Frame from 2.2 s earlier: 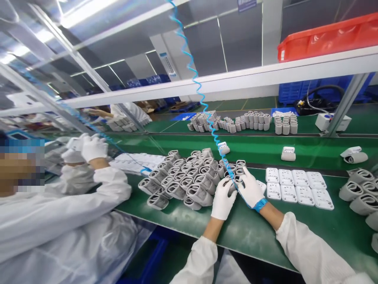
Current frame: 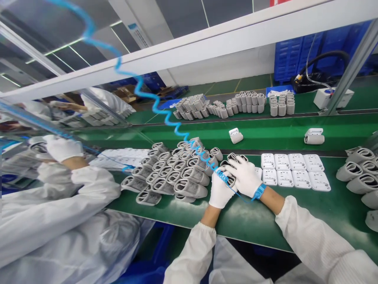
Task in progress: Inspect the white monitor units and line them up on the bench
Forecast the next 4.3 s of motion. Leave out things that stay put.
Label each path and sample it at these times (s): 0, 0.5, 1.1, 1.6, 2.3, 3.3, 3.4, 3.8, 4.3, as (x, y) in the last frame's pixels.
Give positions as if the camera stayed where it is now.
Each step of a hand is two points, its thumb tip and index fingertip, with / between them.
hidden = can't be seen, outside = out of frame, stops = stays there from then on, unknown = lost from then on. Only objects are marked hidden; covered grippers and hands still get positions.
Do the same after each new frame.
rolled gray fabric cuff: (229, 178) (226, 184) (232, 203) (235, 201) (223, 188) stops
rolled gray fabric cuff: hidden hidden hidden (239, 176) (238, 202) (283, 183) (283, 183) (276, 187) (275, 183)
white square monitor unit: (258, 173) (258, 173) (258, 173) (258, 173) (258, 173) (253, 179) (250, 188) (250, 191) (255, 182)
left hand: (235, 181)/(232, 176) (232, 186)/(229, 183) (238, 207)/(233, 203) (240, 207)/(233, 187) (224, 191)/(225, 180) (254, 190)/(253, 184) (252, 194)/(249, 190) (248, 200)/(246, 186) (255, 180)/(250, 178)

